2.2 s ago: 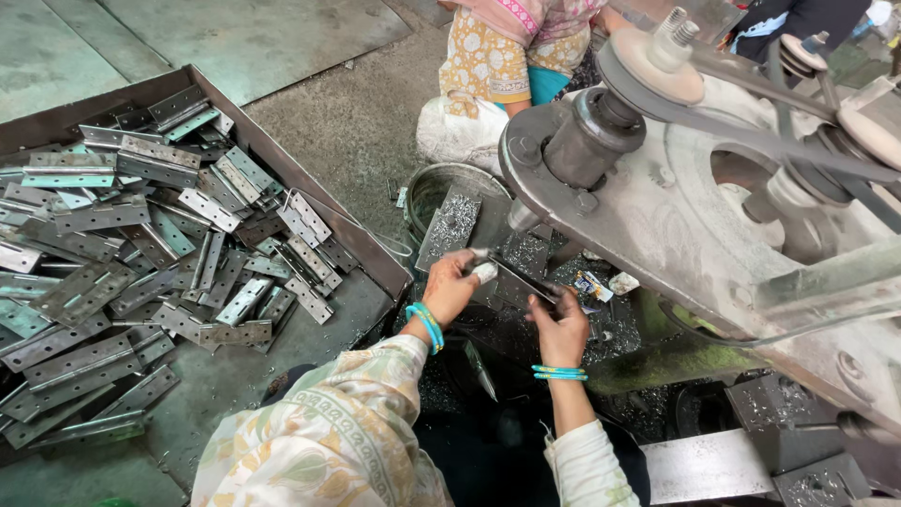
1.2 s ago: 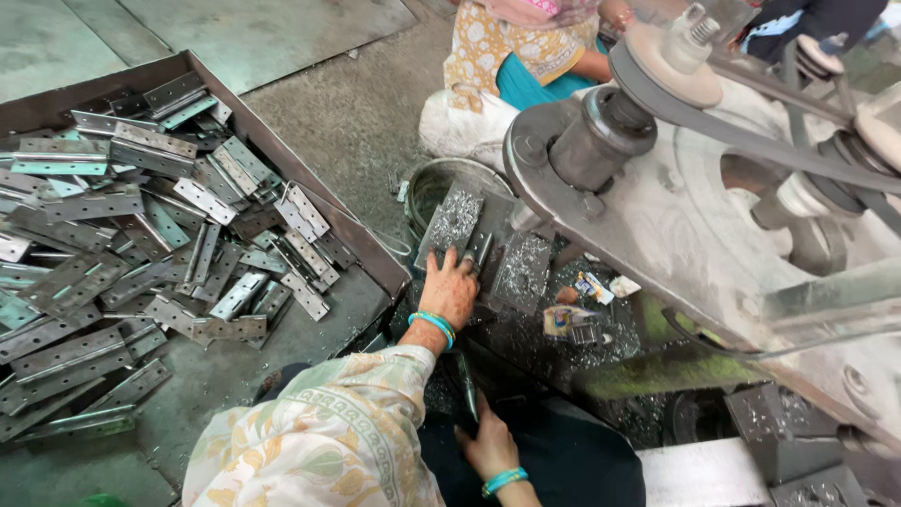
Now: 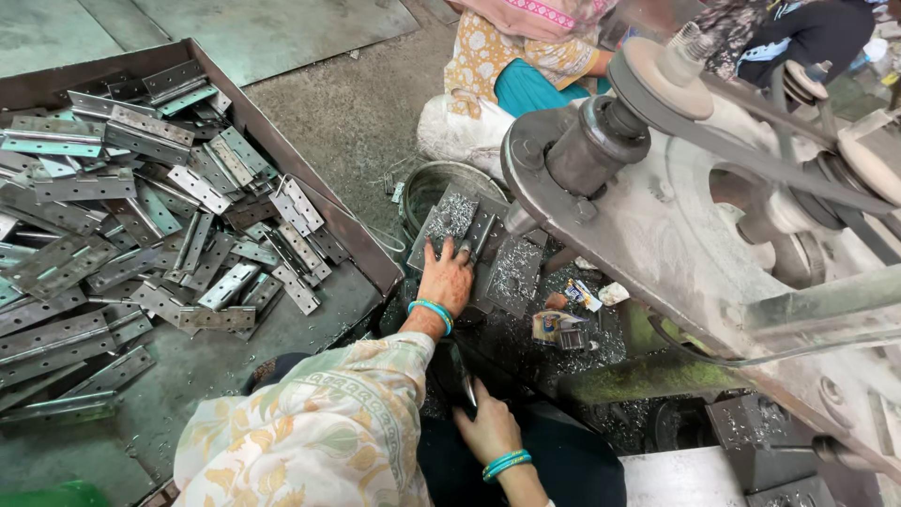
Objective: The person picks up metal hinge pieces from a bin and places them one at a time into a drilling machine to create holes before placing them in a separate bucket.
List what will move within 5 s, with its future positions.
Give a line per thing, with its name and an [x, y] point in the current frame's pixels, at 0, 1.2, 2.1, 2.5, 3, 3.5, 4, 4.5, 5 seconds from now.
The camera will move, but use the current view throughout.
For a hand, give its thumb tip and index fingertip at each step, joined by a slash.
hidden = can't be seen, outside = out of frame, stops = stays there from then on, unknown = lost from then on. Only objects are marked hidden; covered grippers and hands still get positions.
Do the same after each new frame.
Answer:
steel hinge: [220, 317] [220, 317] [248, 321] [251, 319] [452, 258] [476, 266] [477, 262] [478, 260] [475, 245]
bent metal drill lever: [463, 377] [461, 373] [455, 362] [456, 362] [470, 374] [464, 375] [460, 381] [451, 391] [443, 391]
left hand: [466, 273]/[468, 259] [408, 271]/[407, 250] [268, 340]/[264, 319] [245, 325]/[246, 303] [445, 264]/[453, 238] [459, 292]/[460, 279] [459, 287]/[458, 279] [460, 287]/[461, 275] [462, 274]/[463, 263]
right hand: [459, 414]/[477, 380] [462, 405]/[478, 375] [460, 397]/[481, 362] [459, 400]/[477, 364] [460, 407]/[480, 366] [454, 412]/[475, 368] [452, 415]/[472, 375] [441, 427]/[463, 391] [438, 428]/[458, 392]

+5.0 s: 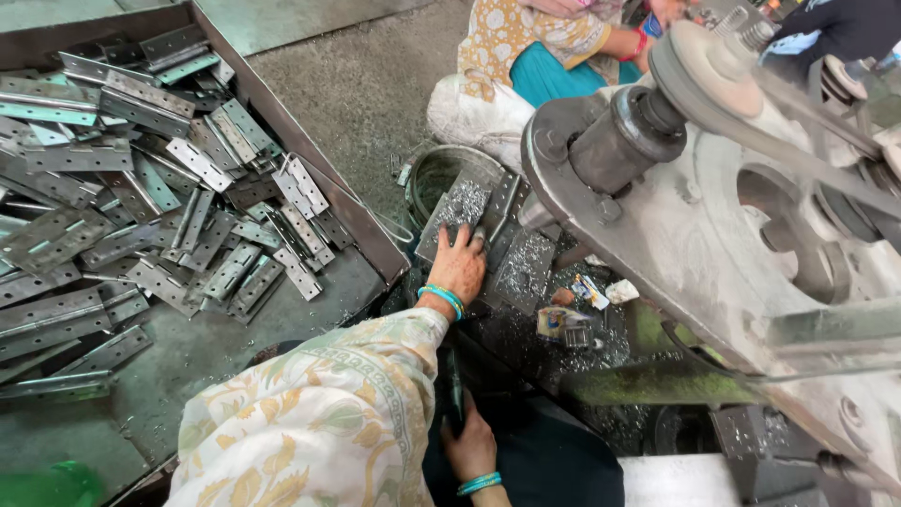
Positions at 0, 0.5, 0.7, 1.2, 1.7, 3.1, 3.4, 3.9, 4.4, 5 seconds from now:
steel hinge: [494, 235] [496, 235] [500, 229] [503, 228] [500, 231] [494, 299] [505, 301] [490, 267] [489, 249] [492, 246]
bent metal drill lever: [453, 383] [456, 386] [463, 374] [457, 382] [462, 383] [476, 372] [479, 374] [479, 374] [463, 383] [461, 386]
left hand: [479, 264]/[480, 252] [481, 259]/[480, 251] [479, 262]/[479, 251] [477, 262]/[478, 251] [488, 261]/[485, 250] [477, 303]/[481, 287] [483, 286]/[486, 269] [480, 292]/[478, 274] [475, 283]/[475, 273] [476, 281]/[477, 271]
right hand: [445, 419]/[467, 384] [449, 420]/[469, 385] [455, 412]/[474, 376] [448, 416]/[470, 381] [454, 420]/[475, 382] [478, 380]/[494, 354] [507, 323]/[522, 302] [491, 314]/[499, 290] [451, 419]/[473, 387] [449, 416]/[471, 387]

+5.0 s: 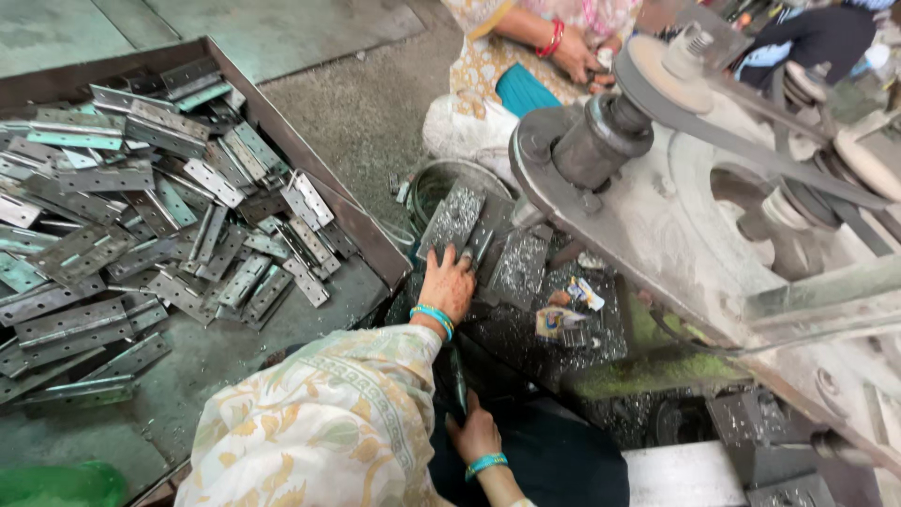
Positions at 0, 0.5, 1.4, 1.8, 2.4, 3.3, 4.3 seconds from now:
steel hinge: [480, 248] [487, 239] [485, 226] [493, 215] [497, 208] stops
steel hinge: [244, 282] [244, 282] [244, 282] [244, 282] [242, 283] [245, 279] [504, 259]
bent metal drill lever: [458, 383] [456, 384] [464, 366] [460, 380] [463, 352] [461, 349] [478, 359]
left hand: [467, 282]/[467, 273] [474, 267]/[473, 260] [472, 263]/[472, 252] [478, 256]/[477, 247] [284, 294]/[281, 279] [268, 312]/[262, 294] [478, 288]/[489, 273]
right hand: [448, 415]/[468, 386] [448, 415]/[470, 384] [458, 403]/[474, 370] [453, 413]/[474, 381] [471, 388]/[488, 358] [468, 388]/[485, 356] [467, 397]/[486, 359]

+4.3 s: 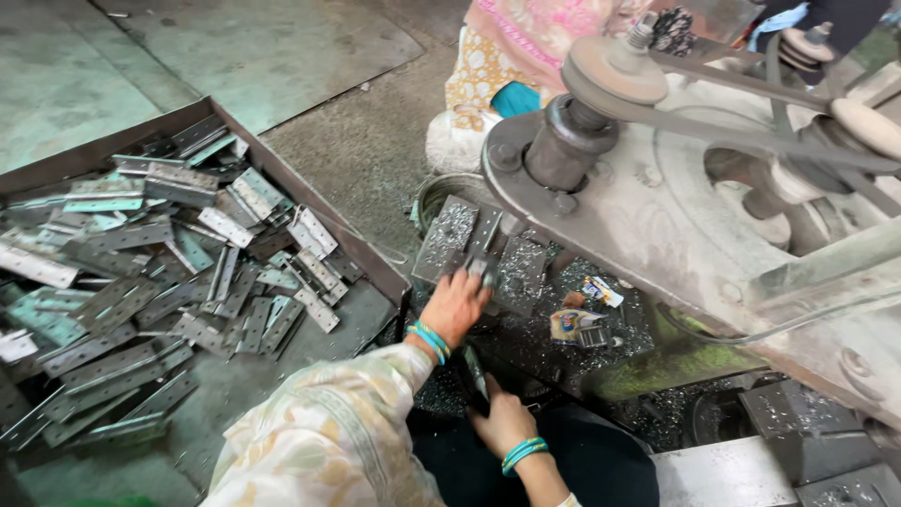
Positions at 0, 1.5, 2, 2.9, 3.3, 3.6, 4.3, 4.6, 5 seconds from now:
steel hinge: [479, 270] [467, 235] [465, 241] [465, 239] [472, 238] [468, 236] [467, 260] [464, 279] [465, 293]
bent metal drill lever: [476, 372] [463, 387] [466, 388] [466, 391] [469, 384] [461, 394] [472, 376] stops
left hand: [470, 301]/[480, 285] [468, 278]/[468, 268] [469, 275]/[468, 269] [469, 270]/[468, 266] [472, 275]/[471, 269] [475, 267]/[470, 257] [465, 298]/[462, 293] [456, 318]/[458, 303] [461, 300]/[463, 284]
right hand: [471, 411]/[489, 372] [459, 429]/[479, 393] [461, 426]/[478, 387] [460, 432]/[482, 393] [466, 425]/[484, 388] [459, 433]/[477, 393] [466, 407]/[482, 375] [469, 403]/[482, 374] [480, 380]/[496, 348]

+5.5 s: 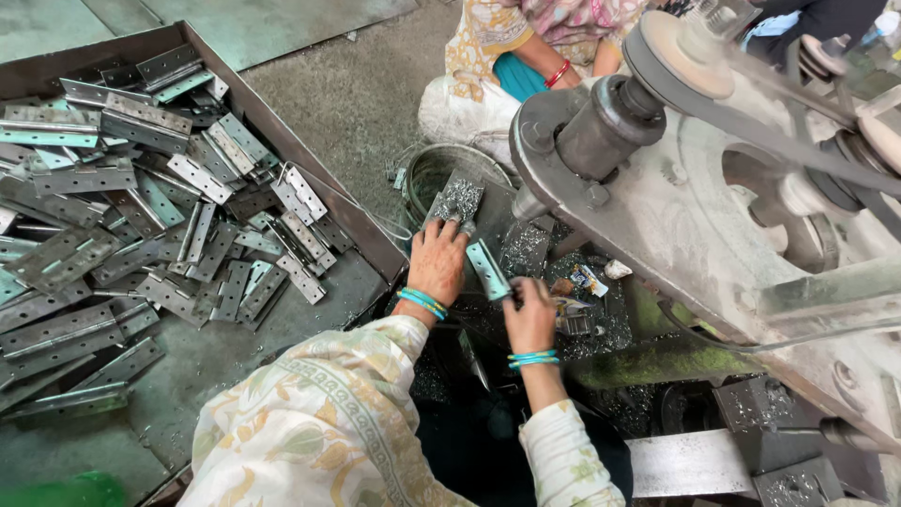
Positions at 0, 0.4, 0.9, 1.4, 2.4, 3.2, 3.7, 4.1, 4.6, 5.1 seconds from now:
steel hinge: [487, 269] [480, 247] [478, 235] [484, 231] [485, 225] [492, 212] [497, 203] stops
steel hinge: [231, 290] [231, 290] [231, 290] [231, 290] [231, 290] [231, 290] [231, 290] [230, 292] [243, 304] [242, 324]
bent metal drill lever: [476, 366] [476, 366] [460, 372] [464, 372] [472, 366] [473, 373] [473, 362] [469, 345] stops
left hand: [459, 262]/[465, 237] [474, 278]/[470, 266] [471, 274]/[469, 265] [473, 264]/[472, 254] [474, 254]/[472, 248] [483, 251]/[480, 242] [464, 248]/[462, 233] [277, 304]/[270, 291] [258, 318]/[223, 301] [237, 328]/[228, 304]
right hand: [507, 299]/[515, 283] [479, 350]/[492, 314] [453, 414]/[474, 374] [459, 407]/[474, 376] [467, 398]/[483, 366] [467, 404]/[484, 369] [469, 398]/[486, 367] [473, 379]/[490, 349] stops

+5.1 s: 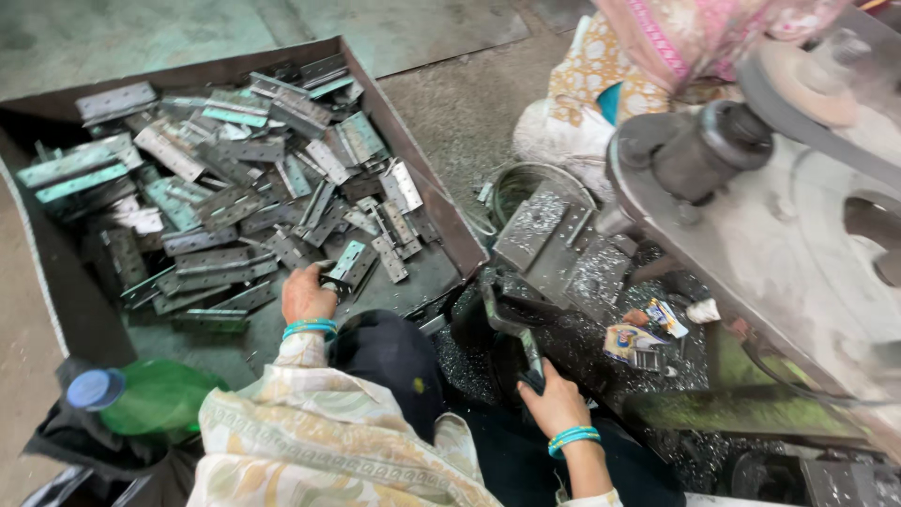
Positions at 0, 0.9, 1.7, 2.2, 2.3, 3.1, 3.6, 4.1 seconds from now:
steel hinge: [334, 283] [564, 266] [560, 246] [560, 240] [559, 238] [565, 233] stops
bent metal drill lever: [529, 348] [531, 366] [520, 372] [508, 384] [511, 380] [525, 370] [517, 374] [506, 395]
left hand: [326, 288]/[323, 266] [537, 291]/[540, 277] [537, 285]/[536, 276] [539, 285]/[538, 274] [539, 284]/[539, 273] [546, 264]/[545, 259] stops
right hand: [520, 385]/[541, 359] [516, 389]/[541, 361] [508, 397]/[529, 366] [493, 408]/[518, 381] [498, 408]/[523, 381] [513, 399]/[535, 375] [504, 403]/[526, 377] [490, 420]/[512, 395]

